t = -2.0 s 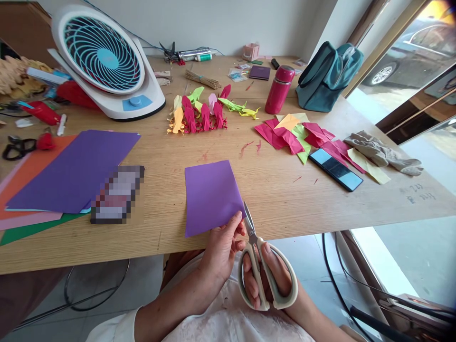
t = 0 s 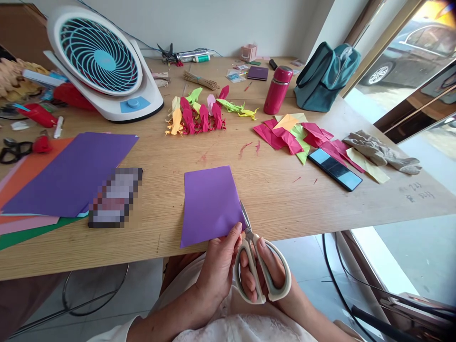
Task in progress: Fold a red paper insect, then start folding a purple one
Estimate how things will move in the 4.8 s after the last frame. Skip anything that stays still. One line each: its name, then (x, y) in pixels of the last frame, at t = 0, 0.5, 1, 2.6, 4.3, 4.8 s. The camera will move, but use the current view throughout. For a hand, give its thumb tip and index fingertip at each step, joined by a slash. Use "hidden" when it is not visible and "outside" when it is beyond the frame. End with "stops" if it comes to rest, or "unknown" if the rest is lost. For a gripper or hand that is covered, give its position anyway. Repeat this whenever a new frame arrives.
white-handled scissors: (255, 256) (256, 253) (260, 248) (257, 250) (252, 249) (251, 248)
purple paper sheet: (210, 205) (212, 206) (222, 198) (218, 203) (213, 207) (212, 209)
left hand: (245, 224)/(240, 252) (249, 224)/(244, 260) (227, 218)/(242, 230) (229, 227)/(246, 251) (226, 229)/(242, 239) (225, 231)/(240, 245)

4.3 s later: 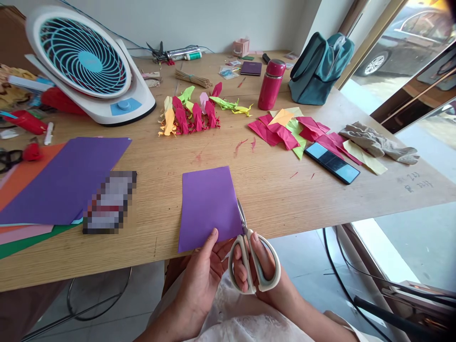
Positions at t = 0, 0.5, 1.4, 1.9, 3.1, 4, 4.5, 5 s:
white-handled scissors: (249, 249) (248, 247) (246, 245) (245, 245) (243, 243) (255, 253) (272, 189) (273, 171)
purple paper sheet: (209, 207) (208, 209) (206, 212) (207, 212) (203, 215) (194, 201) (189, 193) (198, 167)
left hand: (223, 229)/(240, 239) (222, 231)/(238, 245) (222, 232)/(235, 255) (223, 233)/(235, 255) (221, 240)/(226, 249) unknown
right hand: (256, 231)/(236, 256) (253, 231)/(236, 256) (251, 228)/(232, 252) (253, 229)/(233, 253) (248, 226)/(230, 250) (257, 235)/(239, 259) (273, 198)/(281, 200) (275, 174)/(277, 173)

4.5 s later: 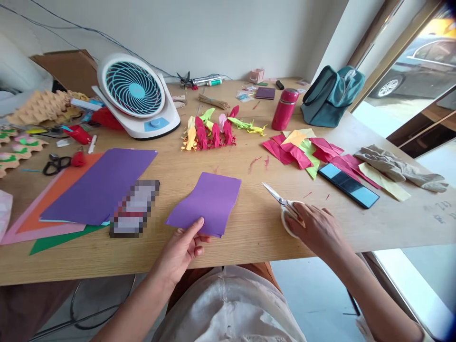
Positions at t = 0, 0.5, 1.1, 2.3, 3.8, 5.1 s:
white-handled scissors: (286, 207) (287, 188) stops
purple paper sheet: (207, 204) (217, 181) (211, 185) (211, 179) (232, 188) (224, 206)
purple paper sheet: hidden (224, 176) (224, 178) (279, 152) stops
left hand: (208, 221)/(203, 224) (220, 185)/(213, 193) (212, 184)/(206, 205) (202, 182)/(196, 193) (209, 201)/(223, 181) (219, 220)/(240, 210)
right hand: (288, 216)/(295, 219) (289, 192)/(291, 191) (239, 197)/(232, 195) (300, 164)/(290, 156) (258, 182)/(250, 178) (259, 197)/(244, 188)

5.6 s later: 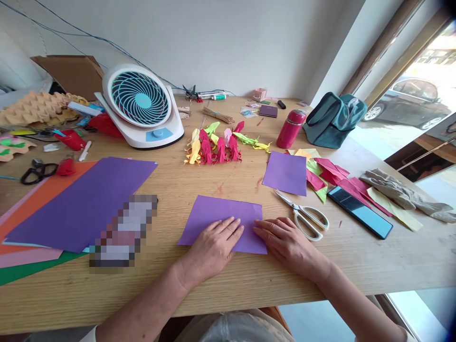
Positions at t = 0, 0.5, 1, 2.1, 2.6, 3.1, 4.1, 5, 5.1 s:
purple paper sheet: (223, 224) (222, 224) (221, 230) (218, 240) (218, 237) (219, 236) (211, 238) stops
left hand: (232, 244)/(245, 229) (238, 249)/(243, 231) (234, 253)/(242, 235) (232, 255)/(240, 240) (233, 257)/(239, 245) (219, 258)/(241, 254) (233, 262)/(239, 253) (231, 257)/(235, 248) (231, 257)/(234, 248)
right hand: (267, 240)/(251, 230) (265, 241)/(247, 235) (266, 244)/(248, 237) (266, 249)/(250, 247) (265, 250)/(252, 248) (263, 247)/(251, 243) (264, 245)/(254, 245) (271, 247)/(262, 238) (272, 247)/(264, 239)

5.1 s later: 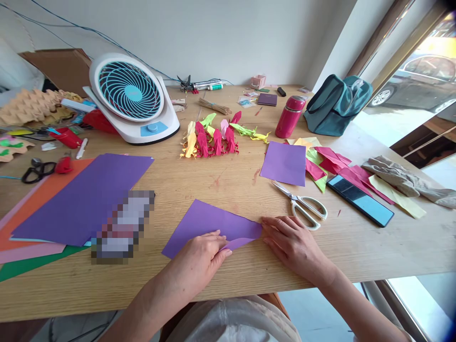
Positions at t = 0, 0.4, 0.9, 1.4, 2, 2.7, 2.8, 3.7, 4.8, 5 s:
purple paper sheet: (209, 230) (208, 229) (208, 227) (213, 223) (215, 226) stops
left hand: (227, 248)/(231, 239) (227, 248)/(230, 240) (225, 240)/(225, 247) (221, 225)/(227, 224) (222, 219)/(218, 225) (218, 210)/(216, 215) (217, 209)/(215, 213) stops
right hand: (268, 238)/(260, 230) (263, 240)/(252, 233) (261, 235)/(253, 236) (260, 231)/(256, 238) (259, 230)/(256, 237) (256, 226)/(257, 231) (255, 225)/(256, 228) (260, 227)/(253, 222) (260, 236)/(246, 223) (259, 233)/(247, 220)

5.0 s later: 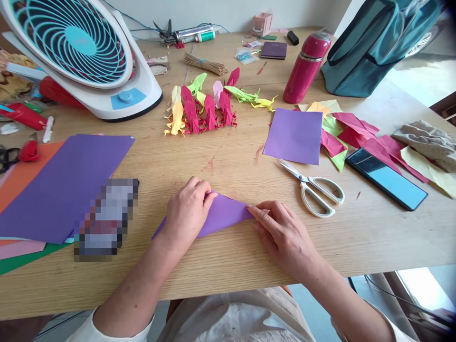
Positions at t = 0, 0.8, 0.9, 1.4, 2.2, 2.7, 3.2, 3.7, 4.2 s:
purple paper sheet: (212, 214) (211, 215) (210, 216) (213, 218) (206, 234) (211, 236) (211, 242) (208, 243) (207, 244)
left hand: (212, 193)/(208, 198) (211, 195)/(210, 196) (212, 193)/(213, 192) (230, 217)/(227, 214) (240, 215)/(233, 218) (242, 212)/(241, 219) (244, 210)/(240, 221) (243, 211)/(239, 224) (242, 212)/(236, 224)
right hand: (261, 223)/(247, 208) (253, 215)/(256, 221) (253, 216)/(254, 221) (253, 207)/(251, 209) (255, 206)/(256, 197) (257, 203)/(256, 204) stops

